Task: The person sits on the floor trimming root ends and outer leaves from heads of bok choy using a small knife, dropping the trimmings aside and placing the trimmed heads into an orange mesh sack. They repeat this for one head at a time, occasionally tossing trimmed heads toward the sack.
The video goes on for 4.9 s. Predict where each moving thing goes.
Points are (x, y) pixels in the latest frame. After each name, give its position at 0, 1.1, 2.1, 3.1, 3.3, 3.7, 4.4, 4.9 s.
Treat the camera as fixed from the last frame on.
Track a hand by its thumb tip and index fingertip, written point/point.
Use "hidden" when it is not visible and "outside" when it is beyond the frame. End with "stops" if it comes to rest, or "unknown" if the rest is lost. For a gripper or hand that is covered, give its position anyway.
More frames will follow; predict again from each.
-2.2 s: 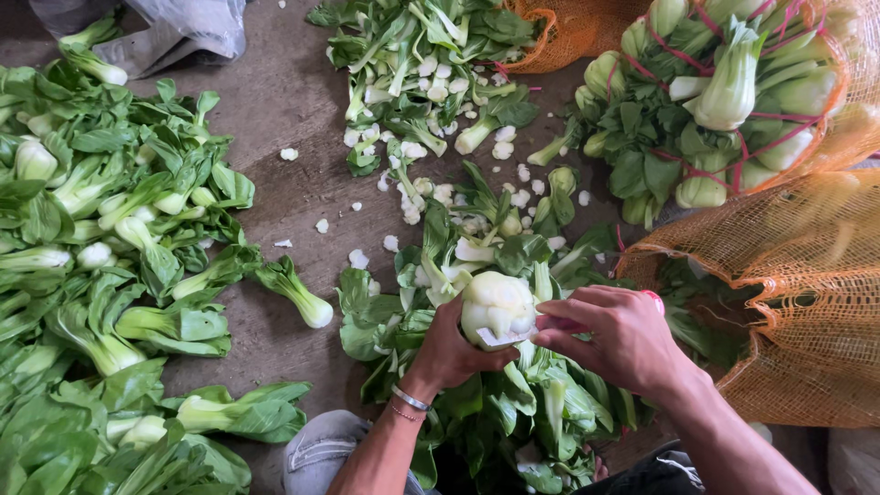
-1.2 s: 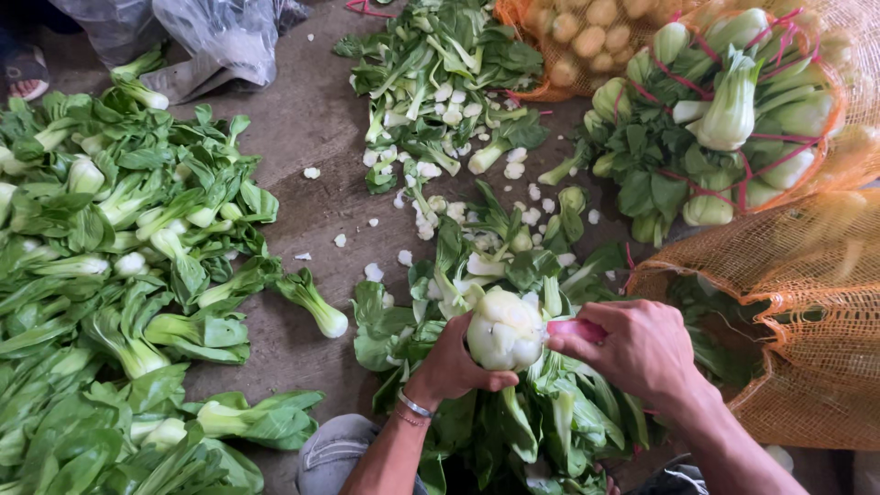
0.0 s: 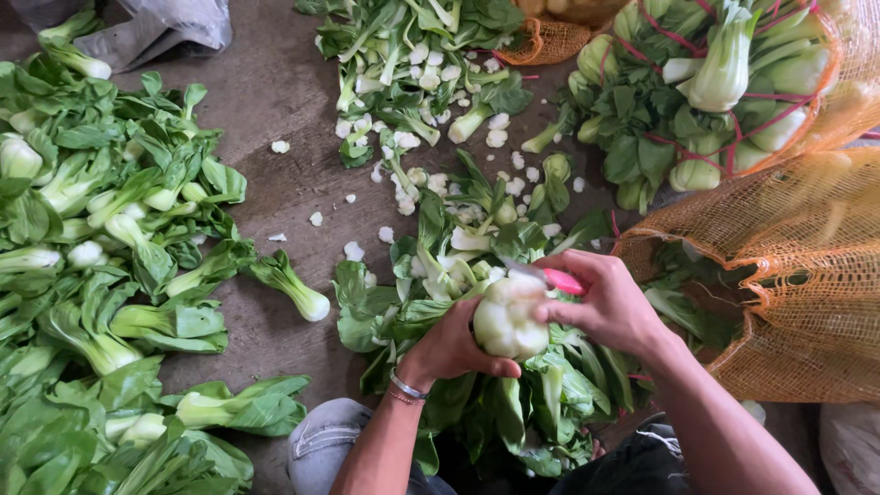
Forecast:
small knife with pink handle: (546, 276) (524, 283) (523, 307) (520, 310) (521, 309) (586, 210) (584, 264) (569, 292)
large head of bok choy: (510, 318) (513, 314) (486, 280) (481, 289) (482, 295) (509, 339) (517, 306) (523, 306)
left hand: (519, 378)/(523, 312) (523, 344)/(501, 255) (523, 316)/(456, 248) (517, 320)/(452, 260) (517, 320)/(451, 263) (545, 367)/(492, 292) (523, 357)/(503, 274) (539, 346)/(497, 279)
right hand: (534, 312)/(538, 270) (518, 320)/(520, 260) (539, 319)/(557, 297) (522, 330)/(553, 304) (523, 330)/(557, 307) (593, 220)/(619, 231) (558, 300)/(534, 261) (539, 340)/(533, 264)

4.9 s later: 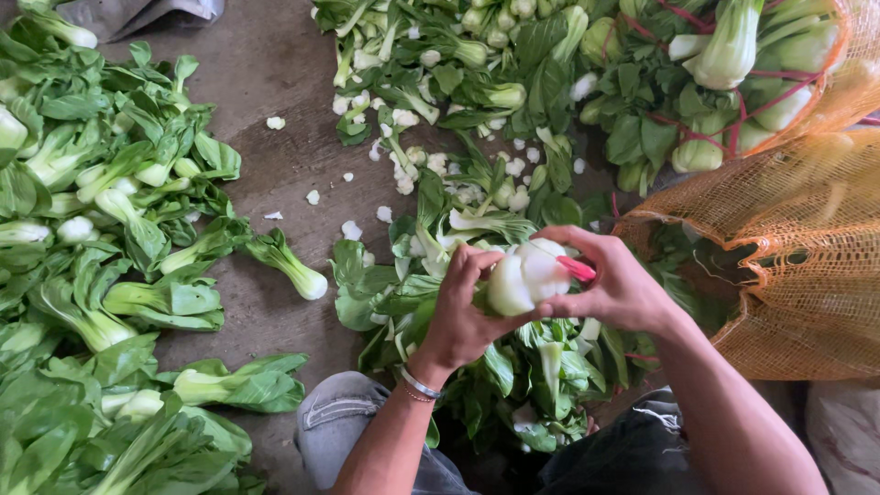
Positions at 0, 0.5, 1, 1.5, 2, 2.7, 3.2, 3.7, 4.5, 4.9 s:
small knife with pink handle: (572, 265) (584, 265) (524, 289) (526, 291) (584, 214) (551, 218) (549, 267) (676, 278) (580, 289) (600, 288)
large head of bok choy: (525, 279) (533, 307) (503, 267) (498, 270) (501, 292) (133, 487) hidden hidden hidden hidden
left hand: (541, 319)/(499, 252) (551, 357)/(536, 244) (531, 302)/(488, 237) (528, 297)/(478, 241) (531, 313)/(479, 255) (146, 480)/outside unknown
right hand: (542, 313)/(536, 238) (564, 318)/(543, 262) (536, 302)/(561, 280) (535, 307)/(560, 282) (594, 222)/(620, 231) (539, 226)/(547, 214) (564, 290)/(569, 274) (667, 291)/(680, 281) (569, 310)/(588, 303) (689, 301)/(688, 296)

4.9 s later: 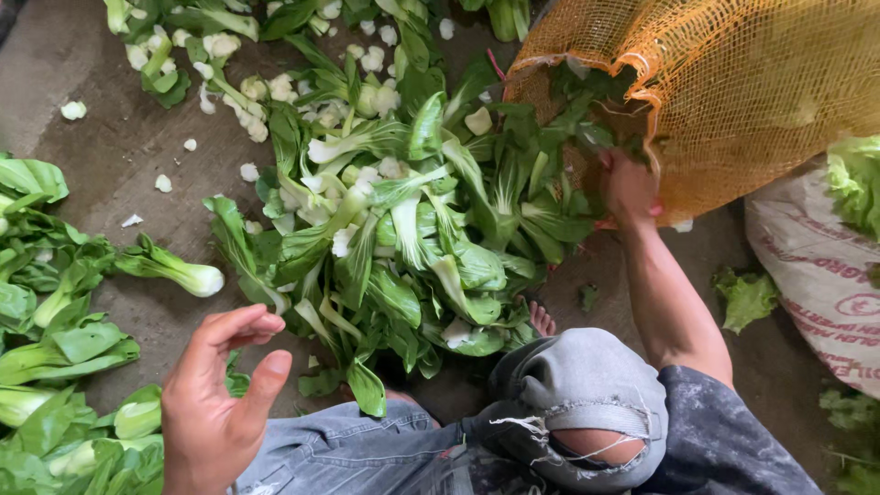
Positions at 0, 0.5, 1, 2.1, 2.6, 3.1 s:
small knife with pink handle: (495, 180) (519, 169) (547, 155) (337, 259) (341, 263) (333, 270)
small head of bok choy: hidden hidden (506, 195) (274, 262) (298, 262) (298, 264)
left hand: (286, 354)/(258, 310) (299, 350)/(275, 307) (348, 325)/(327, 285) (290, 290)/(276, 244) (308, 289)/(304, 251) (310, 289)/(308, 256)
right hand: (604, 155)/(604, 148) (601, 186)/(612, 154) (534, 190)/(565, 181) (336, 290)/(372, 236) (342, 289)/(374, 244) (325, 297)/(376, 253)

